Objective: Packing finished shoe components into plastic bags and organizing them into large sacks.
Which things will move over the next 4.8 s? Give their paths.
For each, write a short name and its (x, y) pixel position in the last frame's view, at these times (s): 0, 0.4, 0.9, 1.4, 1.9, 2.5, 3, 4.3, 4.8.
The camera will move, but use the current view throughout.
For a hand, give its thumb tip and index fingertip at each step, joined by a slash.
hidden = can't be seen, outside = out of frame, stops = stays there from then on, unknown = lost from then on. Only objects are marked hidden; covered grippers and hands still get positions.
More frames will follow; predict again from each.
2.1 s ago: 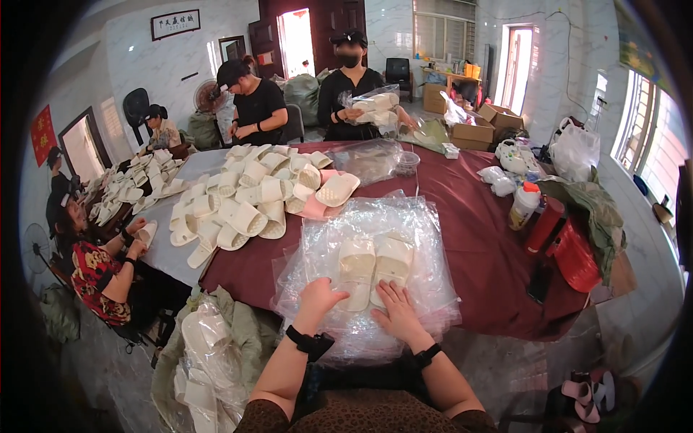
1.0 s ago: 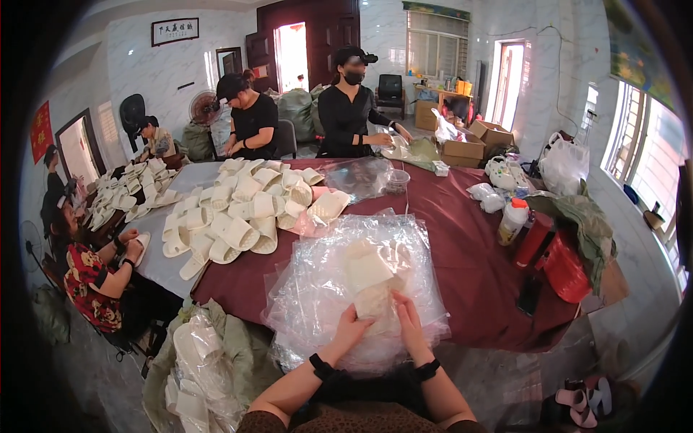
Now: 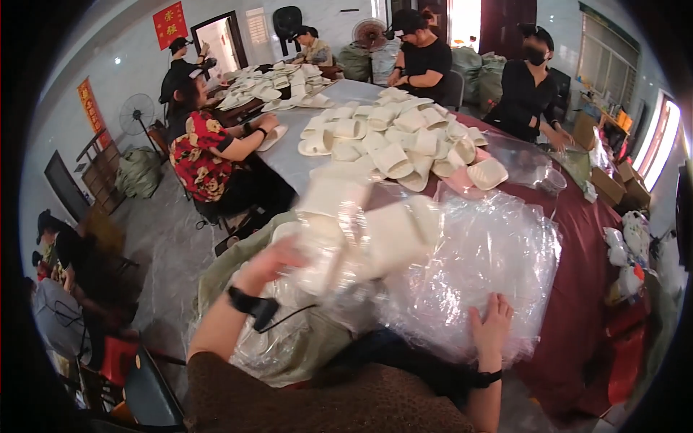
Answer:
bagged pair of cream slippers: (357, 229) (250, 291) (251, 275) stops
pair of cream slippers: (391, 165) (391, 165) (391, 165) (391, 165) (389, 167) (433, 131) (505, 269) (492, 277) (495, 295)
left hand: (291, 266)/(304, 249) (223, 302)/(202, 278) (264, 307)/(255, 270) (421, 188)/(407, 154) (399, 171)/(384, 154) (425, 88)/(429, 92) (516, 239)/(522, 241) (455, 312)/(463, 269) (467, 301)/(472, 268)
right hand: (469, 308)/(490, 292) (473, 309)/(494, 294) (469, 308)/(491, 294) (467, 309)/(491, 294) (467, 313)/(491, 299) (467, 309)/(489, 296) (463, 309)/(484, 295) (497, 269)/(503, 276) (508, 293)/(510, 301)

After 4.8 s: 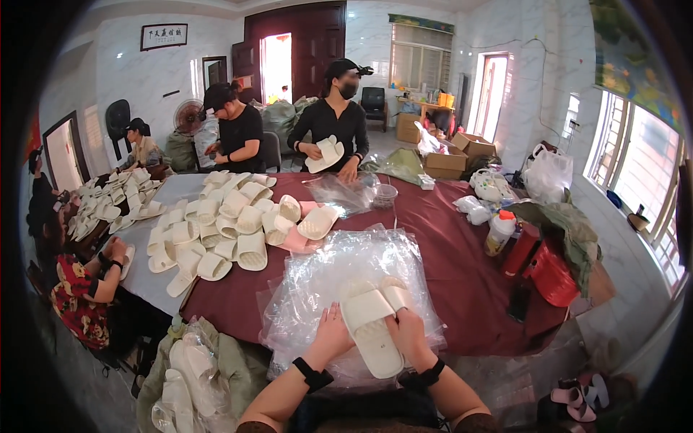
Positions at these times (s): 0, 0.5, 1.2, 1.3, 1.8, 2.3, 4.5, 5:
pair of cream slippers: (379, 323) (389, 333) (390, 330) (390, 329) (390, 328) (437, 324) (388, 366) (412, 346)
clear plastic bag: (355, 300) (355, 300) (355, 300) (355, 300) (355, 300) (355, 300) (362, 300) (372, 301)
left hand: (362, 338)/(349, 310) (360, 363)/(353, 339) (364, 368)/(356, 340) (364, 368)/(356, 340) (365, 366)/(356, 336) (368, 350)/(361, 336) (336, 312)/(347, 314) (391, 322)/(403, 315)
right hand: (389, 314)/(396, 319) (386, 325)/(398, 329) (389, 326)/(400, 329) (390, 325)/(401, 329) (392, 326)/(403, 331) (455, 316)/(447, 309) (400, 367)/(402, 361) (410, 343)/(420, 344)

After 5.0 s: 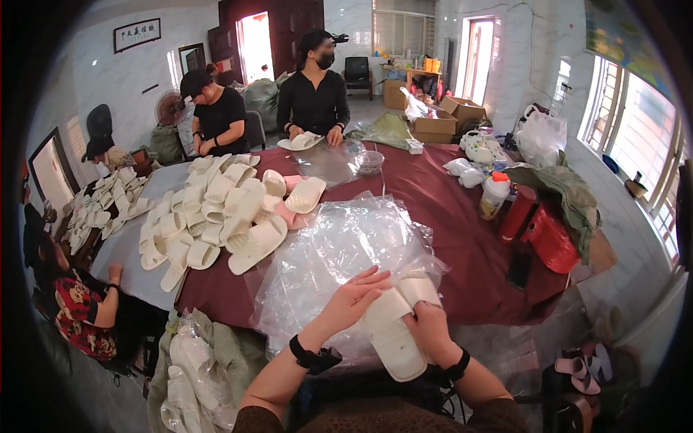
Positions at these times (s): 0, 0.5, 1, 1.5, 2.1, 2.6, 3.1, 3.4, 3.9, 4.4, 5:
pair of cream slippers: (403, 319) (407, 283) (368, 251) (365, 263) (365, 263) (365, 263) (363, 264) (368, 271) (366, 275) (366, 273) (353, 287)
left hand: (379, 295)/(391, 286) (409, 319)/(422, 311) (365, 315)/(372, 303) (340, 308)/(323, 287) (318, 320)/(322, 301) (315, 318)/(323, 314) (317, 308)/(319, 292) (321, 313)/(328, 310) (339, 331)/(324, 328) (341, 304)/(328, 299) (355, 307)/(365, 305)
right hand: (402, 315)/(413, 316) (407, 288)/(411, 290) (364, 270)/(369, 258) (450, 283)/(451, 281) (434, 308)/(427, 304) (439, 304)/(432, 301) (432, 298)/(428, 289) (431, 303)/(433, 301) (401, 319)/(408, 307) (399, 307)/(401, 305) (386, 317)/(393, 322)

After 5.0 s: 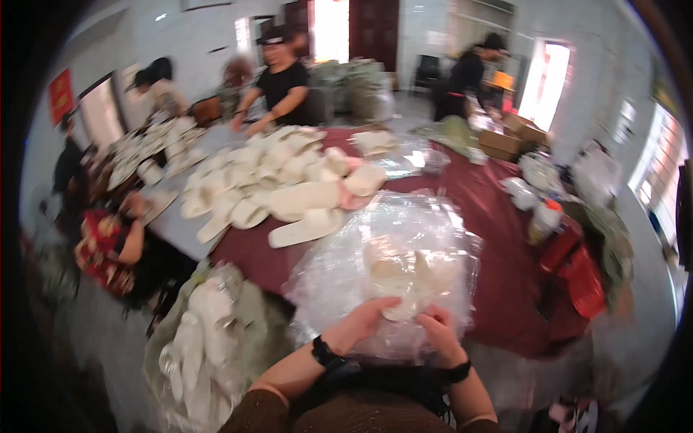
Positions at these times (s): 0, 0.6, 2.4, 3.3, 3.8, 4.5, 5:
pair of cream slippers: (398, 279) (178, 322) hidden (212, 316) stops
clear plastic bag: (398, 273) (180, 334) hidden (211, 319) stops
pair of cream slippers: (305, 213) (305, 213) (333, 188) (418, 277) (413, 277) (414, 282) (458, 269)
left hand: (396, 299)/(405, 300) (159, 358)/(167, 353) (327, 155)/(332, 159) (392, 288)/(390, 262) (378, 320)/(374, 287) (386, 321)/(373, 287) (383, 333)/(368, 307)
right hand: (421, 316)/(426, 323) (411, 316)/(420, 293) (404, 318)/(416, 295) (406, 315)/(418, 293) (436, 292)/(438, 273) (412, 278)/(430, 275) (471, 265)/(471, 278)

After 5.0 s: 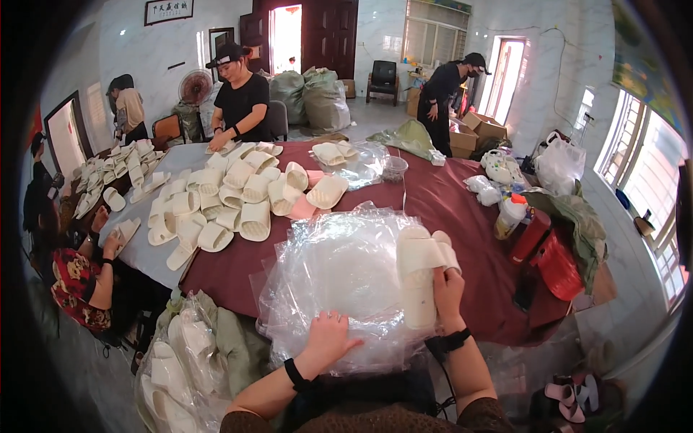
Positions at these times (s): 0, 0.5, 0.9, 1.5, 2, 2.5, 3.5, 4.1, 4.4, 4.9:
pair of cream slippers: (426, 273) (453, 294) (408, 349) (411, 355) (399, 330) (361, 261) (360, 277) (368, 286) (367, 281) (367, 279)
clear plastic bag: (349, 284) (351, 283) (354, 283) (356, 280) (363, 285) (355, 282) (356, 290) (365, 289) (364, 282) (364, 279)
left hand: (361, 344)/(342, 321) (368, 324)/(359, 303) (354, 314)/(354, 305) (362, 316)/(360, 308) (380, 321)/(385, 314) (358, 317)/(362, 308) (306, 334)/(308, 324) (315, 307)/(314, 309) (334, 312)/(328, 292) (353, 330)/(352, 304)
right hand: (438, 266)/(440, 279) (469, 290)/(466, 303) (424, 344)/(420, 336) (425, 351)/(424, 347) (397, 321)/(406, 325) (359, 264)/(367, 263) (423, 316)/(420, 314) (425, 293)/(425, 292) (420, 296)/(422, 291) (408, 294)/(413, 282)

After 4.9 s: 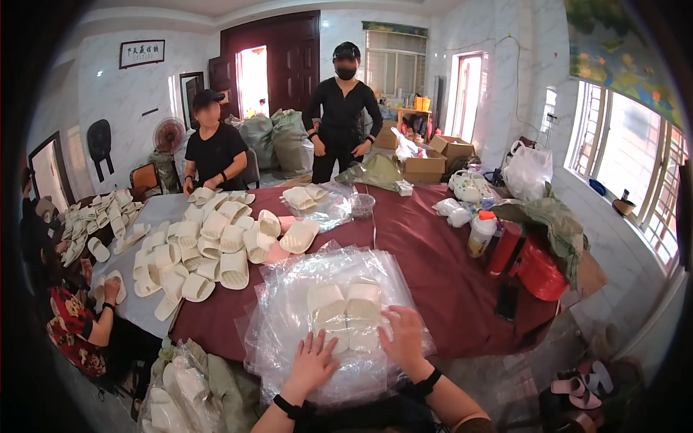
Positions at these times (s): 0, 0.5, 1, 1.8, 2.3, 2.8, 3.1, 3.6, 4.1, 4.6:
pair of cream slippers: (345, 314) (344, 314) (344, 316) (340, 315) (342, 311) (316, 315) (167, 346) (171, 395) outside (173, 417)
clear plastic bag: (345, 315) (344, 316) (343, 317) (339, 316) (344, 311) (321, 313) (175, 353) (174, 398) outside (174, 419)
left hand: (339, 364)/(335, 340) (338, 366)/(333, 340) (315, 351)/(295, 338) (342, 335)/(342, 334) (336, 346)/(342, 343) (315, 358)/(309, 340) (164, 382)/(163, 370) (187, 426)/(149, 403) outside/(192, 431) (297, 416)/(277, 390)
right hand: (386, 324)/(389, 312) (360, 339)/(364, 325) (361, 338)/(366, 324) (363, 337)/(368, 324) (371, 339)/(390, 308) (356, 358)/(345, 327) (360, 350)/(360, 325) stops

